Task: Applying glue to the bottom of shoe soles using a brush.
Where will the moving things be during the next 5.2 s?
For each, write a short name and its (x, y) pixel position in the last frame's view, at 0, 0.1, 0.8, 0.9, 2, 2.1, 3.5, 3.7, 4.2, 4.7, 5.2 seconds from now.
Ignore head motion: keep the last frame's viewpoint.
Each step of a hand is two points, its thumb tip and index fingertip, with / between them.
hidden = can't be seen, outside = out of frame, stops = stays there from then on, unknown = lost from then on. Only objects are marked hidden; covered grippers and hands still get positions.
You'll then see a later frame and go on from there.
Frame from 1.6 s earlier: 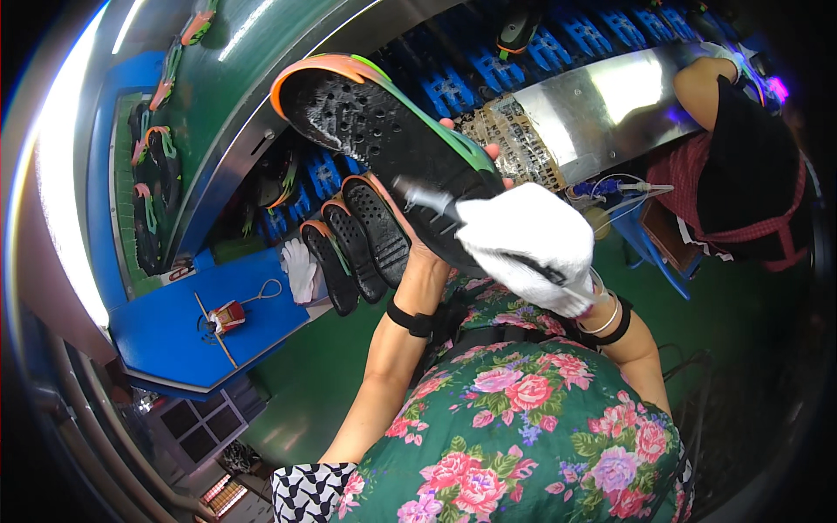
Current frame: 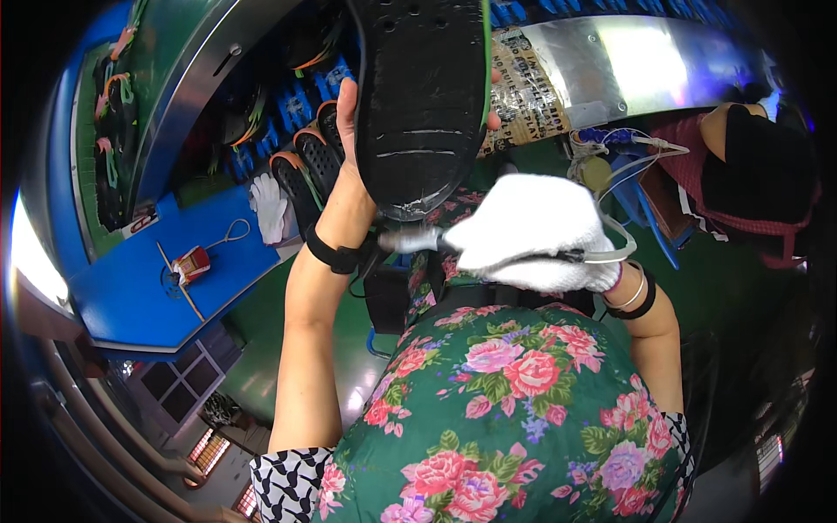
glue brush with tube: (425, 239) (431, 206) (419, 208) (418, 224) (525, 175) (526, 172) (515, 146) (515, 155) (463, 150) (490, 62) (529, 52)
black sole with orange-green trim: (421, 92) (431, 84) (448, 76) (447, 72) (270, 142) (263, 145) (148, 15) stops
black sole with orange-green trim: hidden hidden hidden hidden hidden hidden hidden outside (424, 110) (467, 115) (510, 134)
left hand: (327, 74)/(463, 52) (336, 70)/(463, 58) (369, 56)/(441, 58) (366, 55)/(442, 56) (240, 188)/(302, 139) (231, 195)/(291, 143) outside (284, 57)/(236, 39) (412, 164)/(436, 117) (376, 113)/(467, 83) (426, 122)/(518, 119)
right hand: (483, 265)/(466, 253) (486, 247)/(470, 236) (472, 247)/(465, 237) (469, 247)/(464, 238) (567, 179)/(568, 164) (568, 179)/(570, 162) (555, 157)/(545, 135) (563, 167)/(549, 145) (534, 182)/(532, 161) (537, 125)/(544, 103) (568, 115)/(572, 100)

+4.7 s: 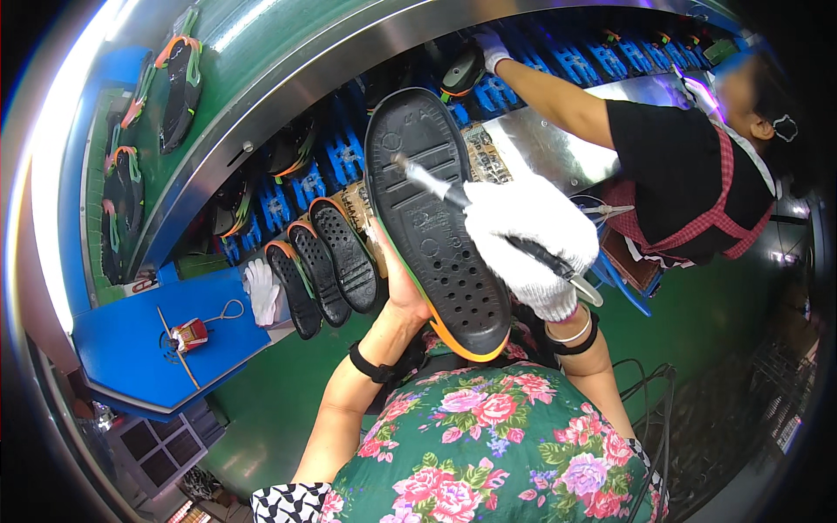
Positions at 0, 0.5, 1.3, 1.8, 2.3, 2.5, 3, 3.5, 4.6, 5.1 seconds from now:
glue brush with tube: (445, 191) (474, 175) (462, 187) (425, 241) (441, 221) (428, 254) (433, 255) (447, 257) (440, 273) (443, 275)
black sole with orange-green trim: (434, 225) (470, 236) (453, 218) (431, 204) (424, 198) (413, 192) (407, 181) (398, 175) (371, 171) (374, 165)
left hand: (365, 223)/(435, 195) (404, 230)/(479, 219) (388, 226)/(474, 213) (373, 231)/(444, 221) (361, 208)/(466, 204) (350, 210)/(459, 210) (361, 196)/(443, 177) (322, 202)/(431, 179) (309, 183)/(406, 164) (306, 195)/(414, 163)
right hand: (480, 232)/(481, 218) (505, 219)/(505, 209) (489, 251)/(484, 232) (457, 288)/(445, 269) (469, 277)/(457, 258) (467, 286)/(458, 268) (460, 299)/(449, 285) (480, 285)/(477, 273) (474, 306)/(467, 293) (474, 321)/(461, 307)

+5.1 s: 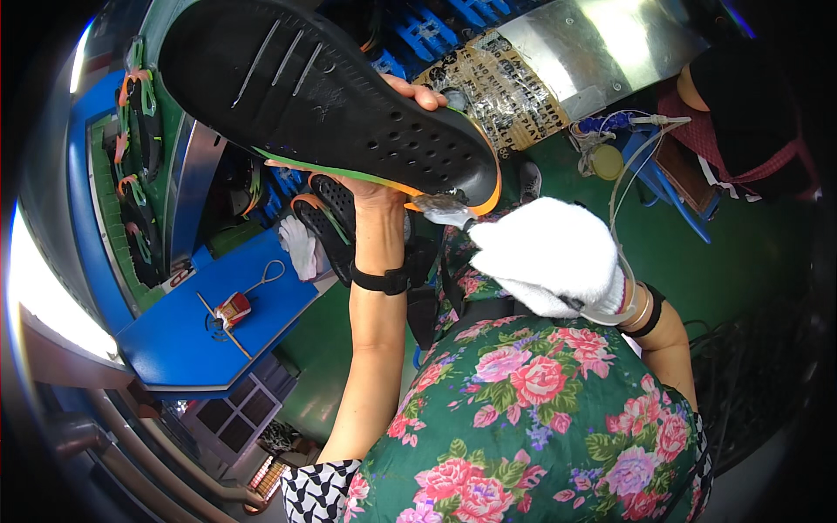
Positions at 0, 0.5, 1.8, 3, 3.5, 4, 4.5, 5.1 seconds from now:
glue brush with tube: (458, 217) (433, 225) (487, 189) (456, 263) (458, 245) (512, 116) (463, 146) (409, 134)
black sole with orange-green trim: (327, 107) (345, 105) (354, 102) (487, 119) (470, 122) (490, 115) (440, 147) (432, 129)
left hand: (282, 157)/(398, 87) (315, 155)/(414, 86) (292, 145)/(417, 83) (402, 74)/(494, 97) (411, 72)/(493, 107) (449, 113)/(488, 104) (393, 153)/(420, 115) (386, 145)/(444, 116)
right hand: (503, 270)/(482, 259) (488, 281)/(460, 273) (522, 233)/(511, 220) (511, 282)/(490, 274) (509, 254)/(493, 246) (543, 126)/(529, 113) (507, 159)/(498, 156) (463, 166)/(453, 157)

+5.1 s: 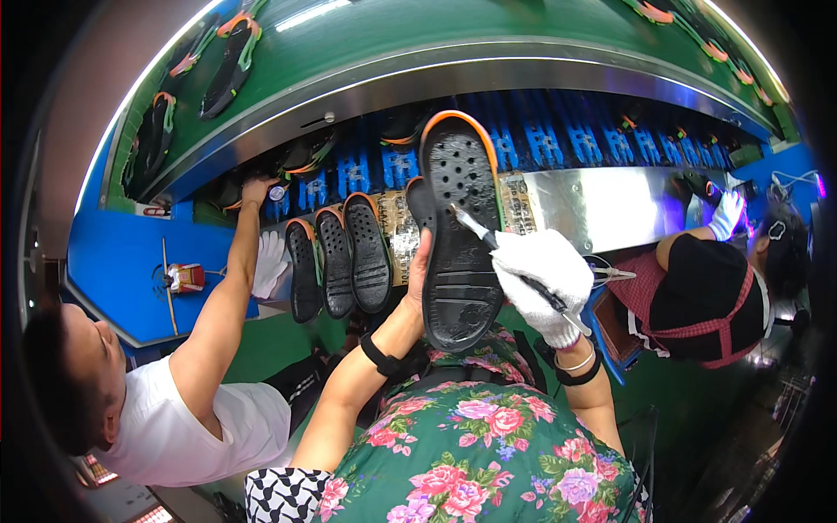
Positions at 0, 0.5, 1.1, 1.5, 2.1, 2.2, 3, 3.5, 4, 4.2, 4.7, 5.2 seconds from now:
glue brush with tube: (479, 230) (439, 224) (443, 228) (430, 249) (433, 279) (425, 300) (444, 281) (442, 291) (447, 306) (453, 291) (474, 259) (531, 249)
black sole with orange-green trim: (462, 233) (460, 236) (441, 217) (424, 199) (414, 189) (411, 193) (429, 194) (467, 209) (500, 216) (502, 219) (466, 212) (408, 176)
left hand: (425, 227)/(474, 228) (419, 247)/(473, 238) (400, 223)/(471, 209) (378, 209)/(477, 191) (364, 203)/(458, 168) (365, 203)/(457, 168) (373, 192)/(457, 168) (414, 196)/(458, 197) (444, 201)/(472, 214) (449, 205)/(480, 218) (423, 205)/(471, 212) (310, 210)/(447, 193)
right hand: (499, 265)/(501, 257) (475, 269)/(467, 252) (468, 280)/(460, 263) (458, 293)/(448, 278) (459, 324)/(450, 311) (461, 322)/(459, 308) (468, 320)/(464, 312) (469, 334)/(457, 323) (477, 352)/(459, 346) (480, 337)/(467, 331) (504, 283)/(504, 271) (556, 283)/(566, 272)

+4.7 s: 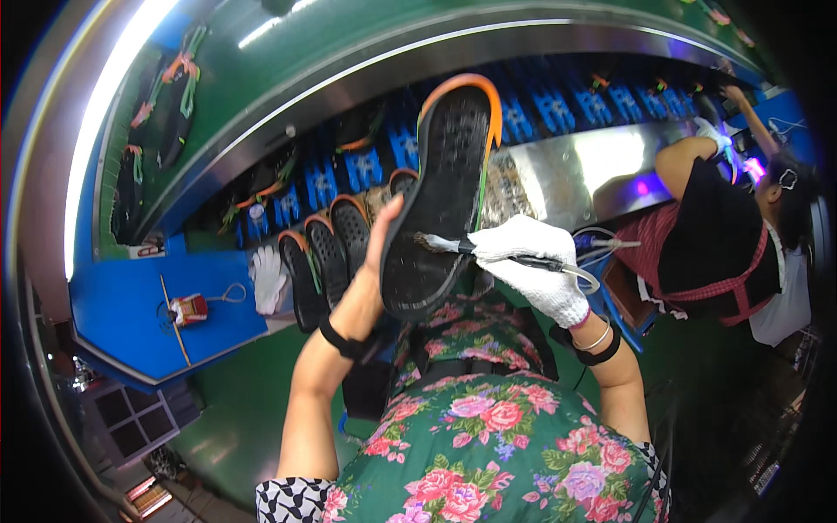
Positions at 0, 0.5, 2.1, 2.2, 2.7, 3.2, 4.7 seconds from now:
glue brush with tube: (451, 245) (508, 227) (524, 241) (530, 234) (520, 217) (516, 148) (446, 226)
black sole with orange-green trim: (442, 196) (366, 173) (275, 26) stops
black sole with orange-green trim: hidden hidden (382, 78) (396, 114) (489, 214) (486, 230) (438, 195)
left hand: (398, 196)/(449, 195) (276, 224)/(413, 181) (362, 138)/(342, 96) (385, 135)/(392, 121) (418, 197)/(499, 193) (424, 225)/(492, 204) (387, 219)/(455, 211)
right hand: (487, 265)/(485, 253) (540, 259)/(549, 246) (554, 258)/(551, 240) (566, 253)/(560, 236) (554, 253)/(564, 238) (517, 232)/(515, 206) (466, 282)/(457, 266)

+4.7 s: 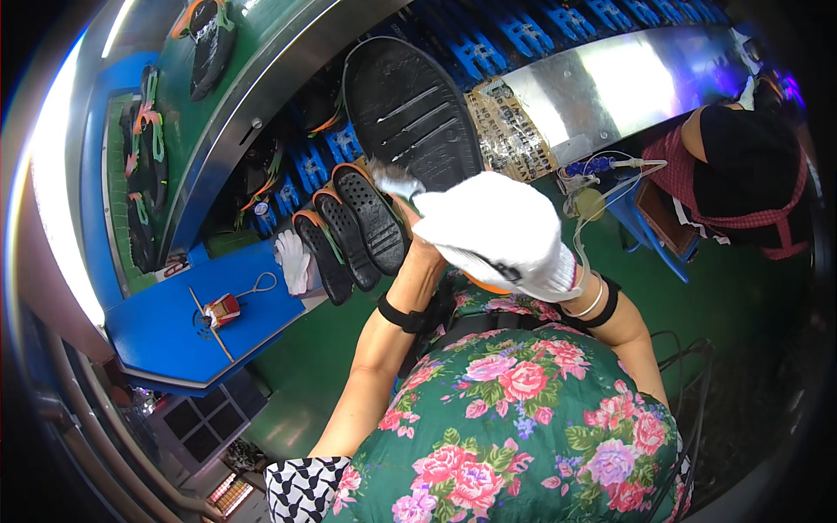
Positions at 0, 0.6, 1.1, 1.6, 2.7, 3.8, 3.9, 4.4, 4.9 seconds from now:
glue brush with tube: (408, 188) (429, 204) (439, 234) (454, 230) (459, 232) (462, 241) (448, 246) (473, 232) (467, 247)
black sole with orange-green trim: (421, 150) (407, 153) (395, 155) (381, 149) (367, 140) (358, 129) (361, 130) (363, 134) (362, 148)
left hand: (376, 188)/(441, 164) (352, 191)/(475, 168) (368, 184)/(447, 157) (340, 181)/(431, 148) (322, 163)/(417, 128) (320, 174)/(423, 125) (323, 172)/(427, 122) (334, 172)/(431, 125) (335, 177)/(428, 137)
right hand: (447, 243)/(427, 230) (465, 250)/(442, 240) (482, 269)/(474, 249) (487, 271)/(475, 260) (504, 265)/(494, 247) (493, 287)/(485, 278) (487, 293)/(472, 283) (507, 284)/(505, 274) (505, 296)/(488, 292)

